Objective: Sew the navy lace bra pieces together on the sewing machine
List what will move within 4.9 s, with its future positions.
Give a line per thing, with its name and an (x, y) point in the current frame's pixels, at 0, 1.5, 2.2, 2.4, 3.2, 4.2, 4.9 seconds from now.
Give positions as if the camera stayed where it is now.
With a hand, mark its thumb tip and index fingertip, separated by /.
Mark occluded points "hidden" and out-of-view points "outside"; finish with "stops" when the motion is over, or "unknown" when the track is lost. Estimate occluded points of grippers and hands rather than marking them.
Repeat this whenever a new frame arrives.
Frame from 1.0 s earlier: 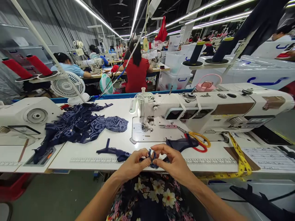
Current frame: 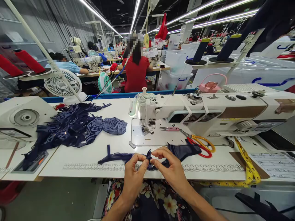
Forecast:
navy lace bra band: (149, 160) (136, 178) (144, 160) (144, 160) (145, 163) (150, 164) (143, 167)
red and yellow scissors: (196, 143) (193, 138) (183, 168) (171, 168) (172, 162) (173, 164) (186, 179)
left hand: (147, 159)/(147, 163) (130, 158)/(128, 165) (145, 153)/(144, 158) (146, 153)/(144, 158) (147, 153)/(146, 158) (160, 178)/(161, 174) (152, 167)/(150, 176)
right hand: (153, 158)/(152, 155) (187, 144)/(184, 144) (177, 167)/(184, 168) (162, 169)/(170, 168) (159, 167)/(166, 164) (157, 163)/(164, 164) (178, 184)/(187, 181)

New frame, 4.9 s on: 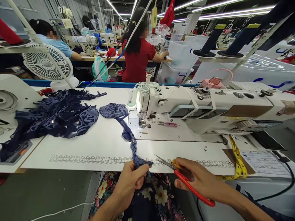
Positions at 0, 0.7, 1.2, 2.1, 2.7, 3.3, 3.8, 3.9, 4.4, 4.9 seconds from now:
navy lace bra band: (140, 162) (137, 164) (138, 165) (141, 167) (145, 169) (151, 167) (153, 167) (154, 168) (155, 167) (155, 165)
red and yellow scissors: (181, 173) (176, 176) (174, 176) (177, 177) (175, 178) (180, 180) (181, 180) (180, 180) (179, 180) (178, 178)
left hand: (150, 162)/(146, 170) (151, 167)/(149, 172) (151, 168)/(150, 175) (153, 169)/(150, 178) (159, 171)/(158, 178) (152, 161)/(156, 162) (155, 162)/(157, 168) (157, 164)/(158, 172) (157, 164)/(157, 175) (157, 161)/(155, 172)
right hand: (174, 179)/(184, 176) (169, 185)/(187, 181) (170, 186)/(181, 185) (174, 183)/(186, 185) (173, 187)/(183, 193) (173, 188)/(183, 188) (172, 189)/(180, 185) (172, 190)/(180, 186) (170, 189)/(178, 189) (174, 183)/(182, 188)

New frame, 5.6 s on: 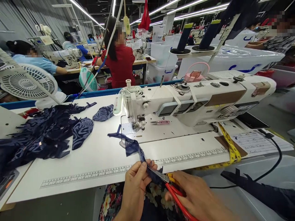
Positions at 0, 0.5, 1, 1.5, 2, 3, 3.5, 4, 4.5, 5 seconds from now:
navy lace bra band: (147, 167) (132, 161) (128, 157) (122, 154) (142, 136) (148, 134) (134, 138) (129, 139) (142, 142) (142, 142)
red and yellow scissors: (171, 184) (195, 139) (191, 130) stops
navy lace bra cup: (104, 113) (104, 113) (104, 113) (104, 113) (104, 113) (104, 113) (104, 113) (74, 99) (84, 130) (128, 154)
navy lace bra cup: (82, 132) (82, 132) (82, 132) (82, 132) (82, 132) (82, 132) (82, 132) (82, 127) (107, 154) (87, 143)
left hand: (146, 160)/(152, 161) (135, 158)/(130, 147) (121, 143)/(117, 135) (107, 135)/(110, 129) (92, 144)/(80, 140) (137, 142)/(137, 130) (117, 119)/(119, 117) (57, 94)/(63, 94) (48, 129)/(52, 116) (108, 153)/(110, 132)
right hand: (172, 188)/(174, 194) (191, 142)/(198, 144) (144, 166)/(142, 172) (147, 188)/(148, 199) (174, 139)/(166, 135) (142, 139)/(137, 138) (142, 141)/(137, 141) (139, 143)/(133, 141) (101, 148)/(102, 144) (125, 146)/(123, 141)

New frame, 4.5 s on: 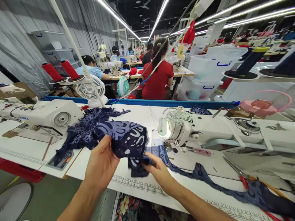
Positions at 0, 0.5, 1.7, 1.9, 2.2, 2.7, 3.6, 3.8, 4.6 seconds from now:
navy lace bra band: (183, 173) (183, 173) (202, 167) (198, 171) (198, 172) (198, 171) (178, 173) (178, 170) (181, 168)
navy lace bra cup: (128, 139) (160, 175) (154, 163) (153, 172) (153, 173) (153, 172) (154, 158) (154, 156) (153, 155)
navy lace bra cup: (138, 166) (126, 149) (147, 139) stops
left hand: (110, 135)/(114, 125) (143, 168)/(149, 149) (160, 146)/(158, 149) (160, 153)/(158, 153) (161, 155)/(159, 156) (161, 153)/(159, 155) (166, 160)/(168, 153) (166, 157)/(168, 151) (166, 156)/(168, 150)
right hand: (141, 163)/(139, 157) (164, 170)/(157, 160) (176, 162)/(166, 159) (180, 170)/(165, 163) (178, 173)/(165, 167) (179, 172)/(166, 165) (184, 161)/(171, 153) (187, 160)/(177, 160) (186, 151)/(180, 151)

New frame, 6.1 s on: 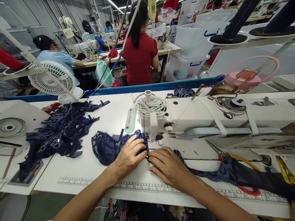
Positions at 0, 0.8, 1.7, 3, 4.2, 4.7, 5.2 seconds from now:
navy lace bra band: (177, 156) (187, 166) (153, 171) (151, 171) (145, 164) (144, 166) (142, 167)
left hand: (141, 152)/(146, 153) (143, 144)/(148, 143) (140, 146)/(146, 148) (139, 151)/(145, 150) (138, 148)/(148, 144) (140, 149)/(147, 146) (142, 145)/(147, 142)
right hand: (151, 167)/(148, 160) (151, 160)/(148, 151) (159, 158)/(145, 156) (160, 163)/(147, 161) (164, 160)/(147, 153) (164, 162)/(148, 156) (163, 159)/(147, 149)

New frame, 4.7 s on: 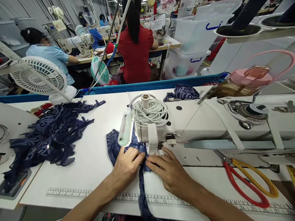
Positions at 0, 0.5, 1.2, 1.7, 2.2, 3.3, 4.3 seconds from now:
navy lace bra band: (142, 177) (139, 177) (142, 189) (126, 184) (127, 202) (124, 189) (122, 186)
navy lace bra cup: (113, 145) (113, 145) (113, 145) (113, 136) (116, 142) (100, 172) (107, 158)
left hand: (137, 157)/(145, 153) (139, 151)/(145, 148) (141, 157)/(146, 152) (137, 152)/(144, 149) (140, 156)/(145, 152) (131, 157)/(135, 154) (135, 149)/(137, 142)
right hand: (164, 170)/(146, 164) (162, 167)/(144, 156) (161, 171)/(144, 162) (160, 161)/(145, 153) (160, 165)/(146, 158) (149, 147)/(146, 149) (147, 147)/(143, 147)

